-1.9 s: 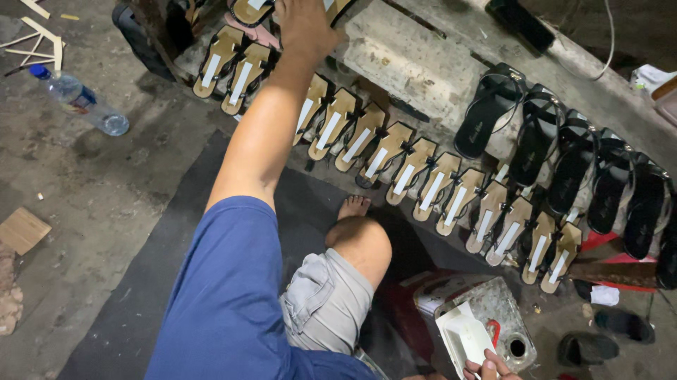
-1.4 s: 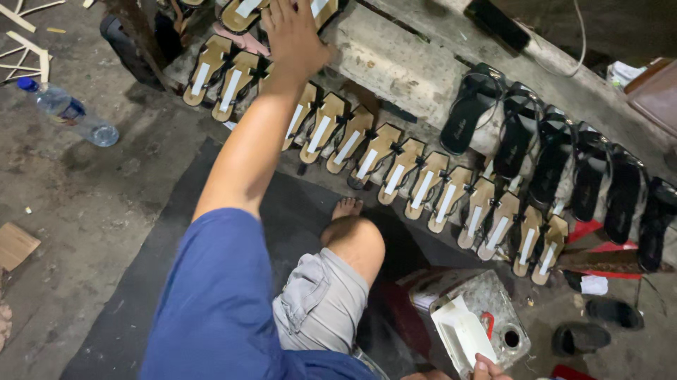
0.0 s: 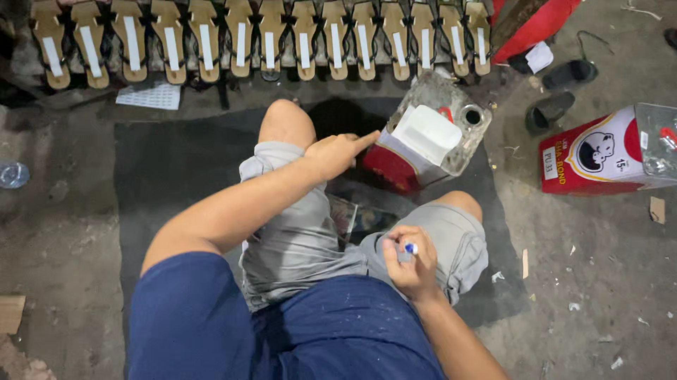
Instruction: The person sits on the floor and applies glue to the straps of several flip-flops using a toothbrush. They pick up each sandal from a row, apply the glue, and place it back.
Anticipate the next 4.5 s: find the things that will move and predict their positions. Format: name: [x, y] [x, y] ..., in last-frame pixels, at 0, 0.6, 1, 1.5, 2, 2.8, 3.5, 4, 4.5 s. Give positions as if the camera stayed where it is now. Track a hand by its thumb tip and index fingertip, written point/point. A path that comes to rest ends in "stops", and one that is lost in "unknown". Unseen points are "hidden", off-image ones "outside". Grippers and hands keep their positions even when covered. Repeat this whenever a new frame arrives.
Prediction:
white and blue toothbrush: [409, 250] [437, 217] [486, 173] [534, 224] [483, 259] [489, 214] [505, 221] [432, 173] [443, 196]
black sandal with tan underside: hidden hidden hidden hidden outside outside outside [301, 1] [369, 130]
left hand: [351, 167]/[377, 134] [379, 177]/[373, 170] [391, 223]/[395, 187] [413, 219]/[423, 192] outside outside unknown
right hand: [388, 241]/[404, 247] [402, 216]/[420, 217] [429, 163]/[453, 163] [490, 202]/[506, 197] [453, 239]/[472, 248] [459, 206]/[473, 211] [463, 215]/[477, 219] [399, 179]/[407, 179] [407, 212]/[423, 209]

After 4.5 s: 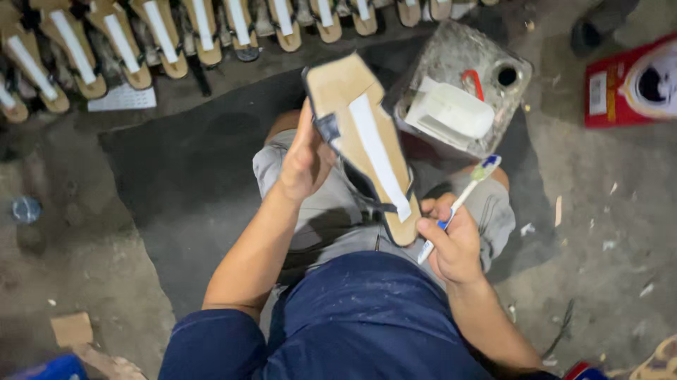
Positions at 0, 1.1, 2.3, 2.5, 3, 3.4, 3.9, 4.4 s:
white and blue toothbrush: [461, 202] [485, 150] [430, 201] [425, 211] [427, 222] [429, 222] [430, 223] [449, 213]
black sandal with tan underside: [365, 142] [345, 158] [403, 179] [404, 179] [409, 196] [412, 209] [411, 210] [427, 228]
left hand: [305, 154]/[328, 96] [361, 192]/[318, 146] [397, 230]/[387, 212] [398, 229]/[393, 207] [399, 240]/[395, 196] [403, 250]/[400, 191] [406, 261]/[401, 173] [412, 272]/[414, 175]
right hand: [421, 224]/[439, 217] [494, 154]/[496, 149] [434, 211]/[438, 204] [430, 215]/[434, 209] [433, 224]/[438, 217] [432, 225]/[439, 219] [438, 224]/[444, 216] [456, 215]/[464, 208]

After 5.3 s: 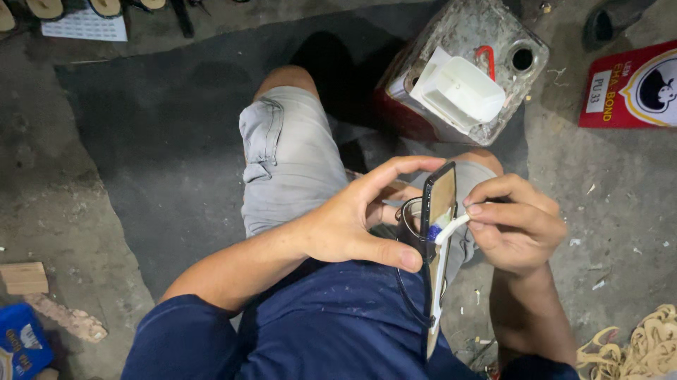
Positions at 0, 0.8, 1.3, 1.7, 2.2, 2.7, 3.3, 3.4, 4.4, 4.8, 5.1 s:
white and blue toothbrush: [461, 222] [494, 93] [448, 182] [449, 187] [438, 200] [443, 187] [447, 190] [447, 190] [484, 226] [469, 211] [469, 139]
black sandal with tan underside: [437, 248] [368, 194] [411, 217] [409, 221] [413, 214] [413, 216] [419, 217] [416, 219] [397, 115] [404, 95] [364, 118]
left hand: [412, 262]/[439, 164] [343, 134]/[366, 115] [398, 174]/[406, 152] [402, 179]/[408, 155] [397, 160]/[407, 137] [398, 162]/[409, 141] [401, 163]/[413, 140] [401, 168]/[413, 144] [338, 76]/[359, 37] [372, 157]/[420, 126] [333, 133]/[371, 136]
right hand: [470, 216]/[478, 205] [488, 100]/[490, 94] [453, 187]/[459, 179] [458, 191]/[464, 183] [442, 199]/[449, 191] [450, 193]/[456, 187] [457, 196]/[463, 190] [456, 195]/[463, 188] [430, 231]/[430, 202] [414, 214]/[418, 193] [466, 156]/[473, 142]

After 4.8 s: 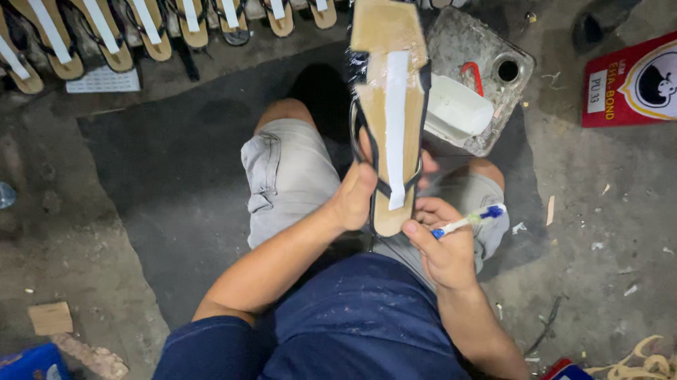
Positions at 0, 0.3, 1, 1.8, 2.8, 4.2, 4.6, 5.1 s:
white and blue toothbrush: [465, 222] [461, 151] [497, 156] [425, 190] [413, 219] [418, 226] [416, 230] [420, 274]
black sandal with tan underside: [391, 114] [357, 138] [349, 140] [409, 154] [392, 139] [394, 144] [397, 139] [384, 134]
left hand: [359, 174]/[407, 142] [328, 153]/[366, 154] [318, 149]/[364, 163] [369, 189]/[400, 153] [361, 197]/[396, 151] [359, 197]/[388, 141] [358, 189]/[387, 137] [355, 142]/[389, 133]
right hand: [412, 227]/[415, 206] [460, 168]/[466, 154] [495, 157]/[496, 148] [429, 194]/[434, 189] [415, 221]/[424, 213] [425, 231]/[433, 223] [424, 235]/[432, 226] [407, 214]/[428, 212]

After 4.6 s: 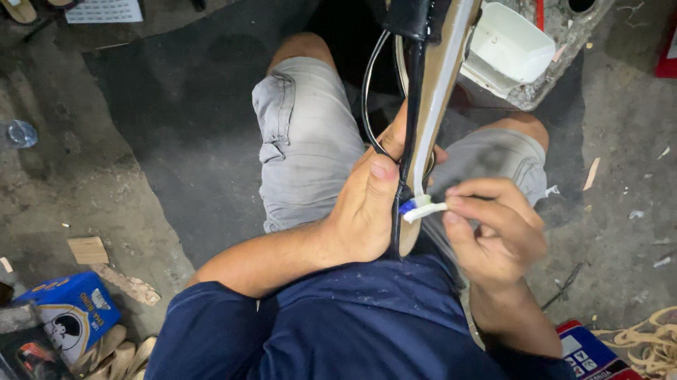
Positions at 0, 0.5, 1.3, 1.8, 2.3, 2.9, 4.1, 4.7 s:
white and blue toothbrush: [440, 207] [442, 256] [549, 82] [549, 60] [438, 192] [441, 210] [466, 177] [516, 118]
black sandal with tan underside: [428, 100] [411, 92] [431, 129] [379, 118] [410, 124] [419, 134] [440, 176] [421, 193]
left hand: [377, 164]/[414, 97] [375, 101]/[415, 91] [426, 163]/[405, 121] [386, 146]/[363, 111] [396, 163]/[387, 175] [405, 171]/[401, 176] [425, 229]/[432, 131] [400, 184]/[442, 121]
right hand: [448, 212]/[459, 203] [431, 188]/[457, 188] [539, 95]/[545, 86] [536, 67]/[536, 56] [452, 197]/[451, 181] [444, 212]/[449, 203] [474, 183]/[482, 172] [523, 131]/[537, 125]

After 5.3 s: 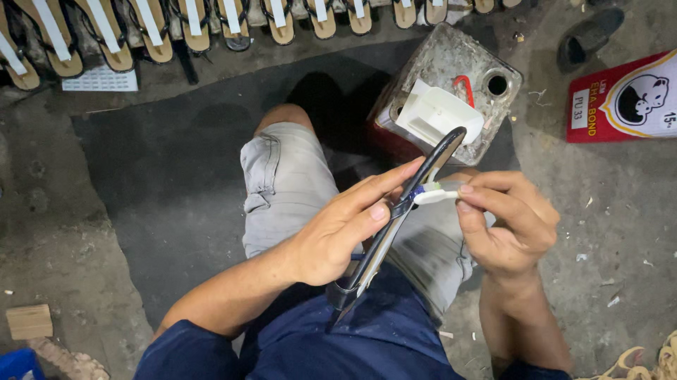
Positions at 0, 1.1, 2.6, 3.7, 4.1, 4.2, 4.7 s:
white and blue toothbrush: [449, 194] [440, 210] [431, 192] [412, 236] [409, 249] [414, 243] [410, 263]
black sandal with tan underside: [397, 222] [395, 213] [396, 216] [395, 202] [392, 195] [392, 195] [385, 188]
left hand: [385, 209]/[416, 163] [376, 190]/[389, 194] [377, 186]/[397, 200] [370, 179]/[393, 190] [372, 178]/[388, 195] [372, 179]/[389, 195] [361, 169]/[386, 179]
right hand: [460, 194]/[468, 188] [464, 209]/[470, 197] [441, 201]/[446, 193] [420, 236]/[425, 229] [420, 247]/[422, 238] [423, 242]/[425, 233] [419, 263]/[417, 252]

